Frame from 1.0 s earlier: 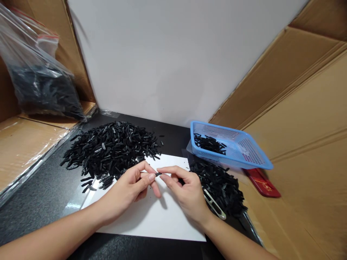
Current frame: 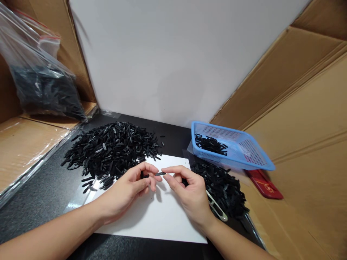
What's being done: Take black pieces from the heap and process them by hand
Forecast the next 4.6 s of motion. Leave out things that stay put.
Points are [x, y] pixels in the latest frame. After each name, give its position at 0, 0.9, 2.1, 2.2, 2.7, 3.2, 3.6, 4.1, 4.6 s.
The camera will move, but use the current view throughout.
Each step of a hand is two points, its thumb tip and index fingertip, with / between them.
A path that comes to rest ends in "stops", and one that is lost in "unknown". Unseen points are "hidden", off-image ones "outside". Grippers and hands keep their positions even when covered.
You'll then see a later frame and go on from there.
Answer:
handful of black pieces: [184, 182] hidden [184, 180] [184, 180] [185, 181] [181, 183] [177, 185] [184, 180] [183, 180]
small black piece: hidden [148, 177] [160, 177] [160, 177] [160, 176] [170, 171] hidden hidden hidden
small black piece: hidden hidden hidden hidden hidden [150, 175] [153, 180] [160, 176] [160, 177]
left hand: [158, 180]/[158, 174] [158, 178]/[161, 164] [161, 178]/[159, 189] [161, 177]/[158, 188] [158, 178]/[158, 181] [157, 179]/[163, 170] [159, 181]/[161, 165] [159, 175]/[161, 166] [159, 173]/[161, 166]
right hand: [165, 175]/[160, 173] [178, 169]/[172, 170] [163, 176]/[159, 177] [163, 176]/[160, 176] [163, 177]/[159, 174] [172, 170]/[172, 173] [156, 180]/[156, 185] [162, 177]/[160, 176] [162, 177]/[160, 176]

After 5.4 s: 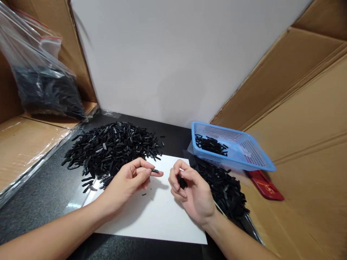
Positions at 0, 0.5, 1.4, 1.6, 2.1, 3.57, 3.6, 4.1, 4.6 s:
small black piece: [155, 171] [159, 174] [161, 176] [159, 179] [159, 180] [156, 177] [156, 177] [157, 176] [160, 176]
left hand: [155, 167]/[152, 171] [157, 169]/[154, 177] [156, 169]/[155, 169] [158, 176]/[154, 174] [158, 174]/[151, 174] [157, 171]/[158, 166] [156, 170]/[158, 165] [150, 174]/[155, 168] [156, 172]/[151, 171]
right hand: [177, 169]/[177, 176] [161, 176]/[158, 176] [162, 178]/[160, 176] [160, 179]/[156, 177] [159, 181]/[157, 180] [159, 178]/[153, 175] [159, 178]/[154, 176] [162, 175]/[157, 176] [166, 170]/[167, 181]

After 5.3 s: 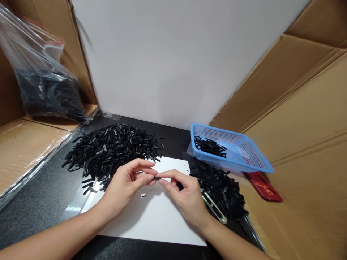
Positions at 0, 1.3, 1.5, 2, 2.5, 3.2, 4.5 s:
handful of black pieces: [180, 186] [186, 187] [187, 187] [183, 192] [186, 190] [183, 186] [183, 183]
left hand: [156, 174]/[155, 166] [158, 178]/[158, 189] [159, 178]/[158, 193] [163, 184]/[157, 190] [159, 179]/[157, 193] [144, 164]/[151, 168] [157, 176]/[154, 175]
right hand: [160, 180]/[156, 178] [164, 181]/[160, 180] [164, 183]/[162, 181] [162, 186]/[157, 187] [163, 186]/[159, 187] [163, 180]/[163, 184] [177, 171]/[180, 178]

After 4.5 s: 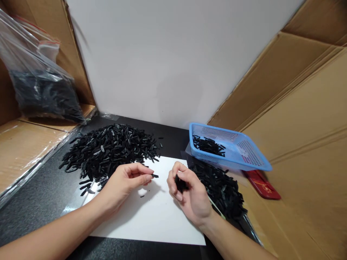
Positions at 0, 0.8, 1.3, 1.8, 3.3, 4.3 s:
handful of black pieces: [181, 183] [181, 187] [182, 189] [183, 189] [173, 185] [195, 141]
left hand: [155, 176]/[152, 175] [155, 183]/[157, 177] [142, 166]/[141, 177] [154, 181]/[154, 182] [155, 183]/[149, 191] [120, 146]/[127, 157]
right hand: [174, 171]/[177, 178] [160, 181]/[157, 181] [161, 182]/[159, 185] [162, 182]/[158, 184] [154, 178]/[158, 187] [190, 134]/[188, 129]

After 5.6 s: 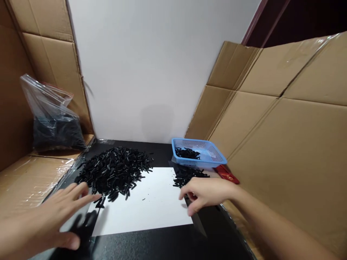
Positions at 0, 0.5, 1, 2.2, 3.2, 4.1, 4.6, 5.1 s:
handful of black pieces: hidden hidden hidden [130, 167] [146, 190] stops
right hand: [186, 213]/[179, 201] [123, 171]/[123, 153] [132, 159]/[129, 158] [146, 170]/[140, 171] [158, 178]/[158, 179] [158, 179]/[159, 183] [158, 178]/[160, 186] [159, 179]/[159, 181]

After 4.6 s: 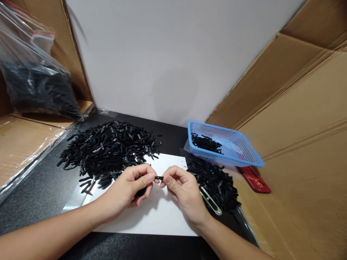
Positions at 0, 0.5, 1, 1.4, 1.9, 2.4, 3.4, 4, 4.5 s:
handful of black pieces: [141, 192] [142, 191] [143, 191] [142, 191] [142, 190] [140, 184] [141, 187] stops
small black piece: [159, 178] [160, 176] [158, 179] [159, 180] [159, 177] [167, 170] hidden hidden hidden
small black piece: hidden hidden hidden hidden hidden [154, 170] [156, 175] [157, 176] [157, 178]
left hand: [160, 172]/[151, 185] [160, 173]/[158, 183] [159, 172]/[150, 190] [158, 170]/[149, 191] [158, 172]/[154, 186] [155, 164]/[146, 180] [156, 167]/[148, 183] stops
right hand: [163, 174]/[164, 184] [163, 176]/[163, 179] [161, 179]/[160, 183] [162, 179]/[161, 182] [163, 176]/[163, 181] [167, 168]/[169, 170] [162, 179]/[159, 182] [161, 178]/[162, 183] [158, 181]/[161, 181]

